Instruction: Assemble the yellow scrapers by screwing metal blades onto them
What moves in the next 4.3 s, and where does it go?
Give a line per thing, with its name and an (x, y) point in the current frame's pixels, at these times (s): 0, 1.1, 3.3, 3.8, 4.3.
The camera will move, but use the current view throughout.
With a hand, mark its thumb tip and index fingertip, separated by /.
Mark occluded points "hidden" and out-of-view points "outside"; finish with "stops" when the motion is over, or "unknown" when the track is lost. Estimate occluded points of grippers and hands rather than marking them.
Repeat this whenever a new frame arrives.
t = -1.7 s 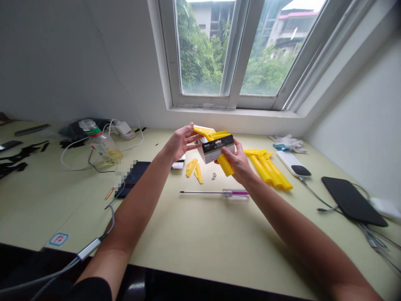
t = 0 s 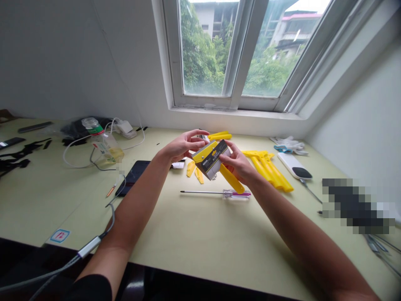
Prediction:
assembled yellow scraper: (224, 171) (219, 140) stops
black cardboard blade sleeve: (212, 159) (206, 138) stops
left hand: (207, 143)/(210, 136) (208, 138)/(207, 137) (156, 158)/(145, 156) (177, 155)/(176, 155) (208, 193)/(212, 193)
right hand: (221, 156)/(221, 140) (289, 162)/(275, 150) (239, 198)/(221, 187) unknown

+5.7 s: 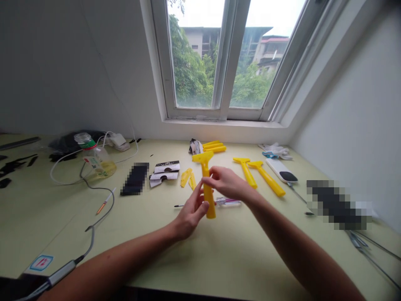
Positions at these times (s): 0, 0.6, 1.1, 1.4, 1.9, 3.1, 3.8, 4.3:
yellow scraper handle: (207, 184) (197, 186) (199, 187) (200, 190) hidden (204, 195) (192, 225) (190, 226)
metal scraper blade: hidden (236, 179) (235, 180) (236, 162) (225, 171) (217, 173) (210, 188) (210, 190)
left hand: (207, 199)/(207, 181) (204, 198)/(204, 184) (204, 198)/(204, 185) (206, 201)/(205, 190) unknown
right hand: (206, 174)/(211, 179) (238, 177)/(234, 170) (237, 178)/(236, 181) (234, 163)/(235, 163) (221, 170)/(225, 173) (214, 172)/(220, 177) (207, 186)/(212, 191) (208, 188)/(208, 193)

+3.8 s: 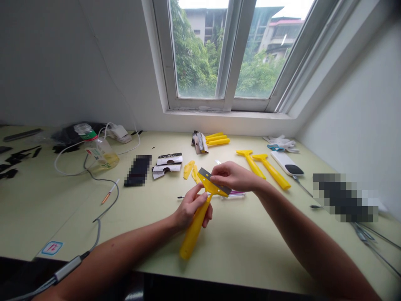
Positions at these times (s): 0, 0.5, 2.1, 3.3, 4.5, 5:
yellow scraper handle: (198, 219) (196, 220) (179, 190) (179, 189) (187, 200) (188, 203)
metal scraper blade: (214, 181) (214, 183) hidden (204, 173) (218, 164) (219, 172)
left hand: (207, 193)/(212, 190) (208, 193)/(210, 194) (183, 168)/(183, 170) (184, 168)/(183, 171) (195, 176)/(196, 178) (197, 179)/(198, 180)

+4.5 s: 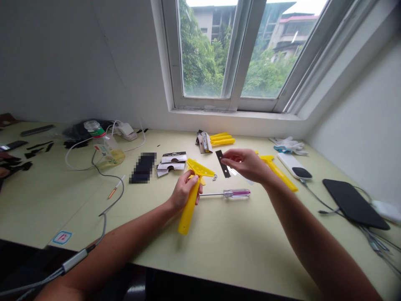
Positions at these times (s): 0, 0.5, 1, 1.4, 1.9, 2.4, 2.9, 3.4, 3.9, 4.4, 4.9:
yellow scraper handle: (190, 199) (192, 202) (192, 202) (193, 202) (193, 203) (191, 199) (191, 201) (187, 210) (188, 216) (189, 217) (188, 208)
metal scraper blade: (223, 164) (223, 172) (221, 174) (218, 171) (204, 159) (197, 162) (197, 164) (195, 171) (193, 177) (193, 176) (196, 171)
right hand: (222, 162)/(221, 162) (219, 163)/(216, 156) (221, 168)/(215, 161) (222, 162)/(224, 159) (216, 158)/(220, 157) (207, 166)/(212, 169) (208, 170)/(214, 171) (206, 179)/(213, 179) (205, 183)/(211, 176) (202, 178)/(206, 171) (205, 175)/(208, 169)

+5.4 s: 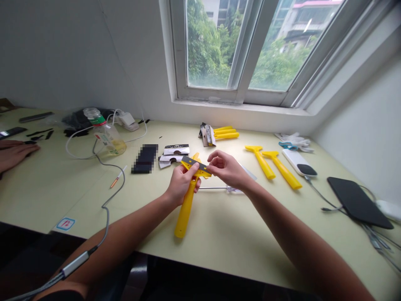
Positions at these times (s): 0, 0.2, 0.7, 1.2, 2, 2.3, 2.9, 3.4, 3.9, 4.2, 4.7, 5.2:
yellow scraper handle: (187, 201) (187, 201) (184, 198) (180, 189) (187, 204) (188, 208) (189, 208) (189, 209) (188, 210) (188, 208) (191, 202) (187, 195)
metal scraper blade: (197, 164) (196, 165) (194, 162) (184, 155) (202, 172) (205, 173) (206, 175) (204, 172) (201, 169) (201, 168) (205, 165) (198, 160)
yellow clamp plate: (205, 173) (205, 173) (205, 173) (205, 173) (229, 165) (216, 167) (219, 163) (207, 177) (203, 177) (204, 177) (206, 172) (197, 165)
left hand: (203, 163)/(199, 169) (201, 163)/(199, 170) (197, 159)/(194, 167) (188, 152)/(185, 160) (205, 168)/(200, 174) (208, 170)/(204, 176) (207, 170)/(206, 177) (197, 163)/(204, 178) (204, 170)/(203, 177) (206, 170)/(204, 177) (210, 173)/(207, 178) (202, 165)/(199, 172)
right hand: (206, 168)/(210, 164) (205, 168)/(209, 165) (207, 161)/(209, 162) (197, 171)/(200, 167) (230, 161)/(220, 163) (217, 169)/(216, 169) (220, 164)/(221, 152) (210, 174)/(207, 173) (207, 176)/(208, 177) (206, 175)/(209, 177) (208, 172)/(212, 175) (230, 162)/(228, 164)

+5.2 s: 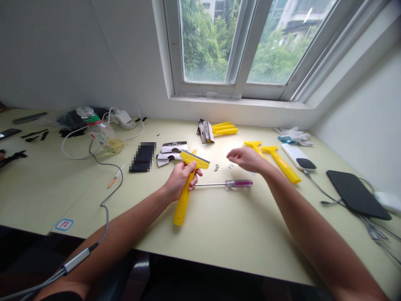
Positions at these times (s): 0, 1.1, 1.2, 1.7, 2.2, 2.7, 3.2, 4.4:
yellow scraper handle: (185, 192) (189, 198) (190, 201) (190, 203) (197, 184) (197, 181) (187, 171) hidden
metal scraper blade: (195, 156) (208, 165) (209, 167) (211, 168) (219, 171) (219, 171) (206, 157) hidden
yellow clamp plate: (194, 161) (206, 169) (208, 172) (211, 176) (214, 173) (215, 173) (203, 161) hidden
small metal screw: (230, 165) (218, 165) (211, 167) (206, 171) hidden hidden hidden hidden
left hand: (200, 162)/(196, 169) (209, 170)/(208, 174) (213, 174)/(211, 178) (214, 179)/(211, 185) (210, 184)/(211, 163) (205, 184)/(213, 176) (195, 171)/(203, 160) unknown
right hand: (229, 158)/(226, 159) (220, 164)/(221, 165) (214, 168)/(215, 169) (207, 170)/(207, 160) (209, 165)/(212, 165) (210, 165)/(213, 163) (223, 162)/(217, 162) (222, 165)/(217, 166)

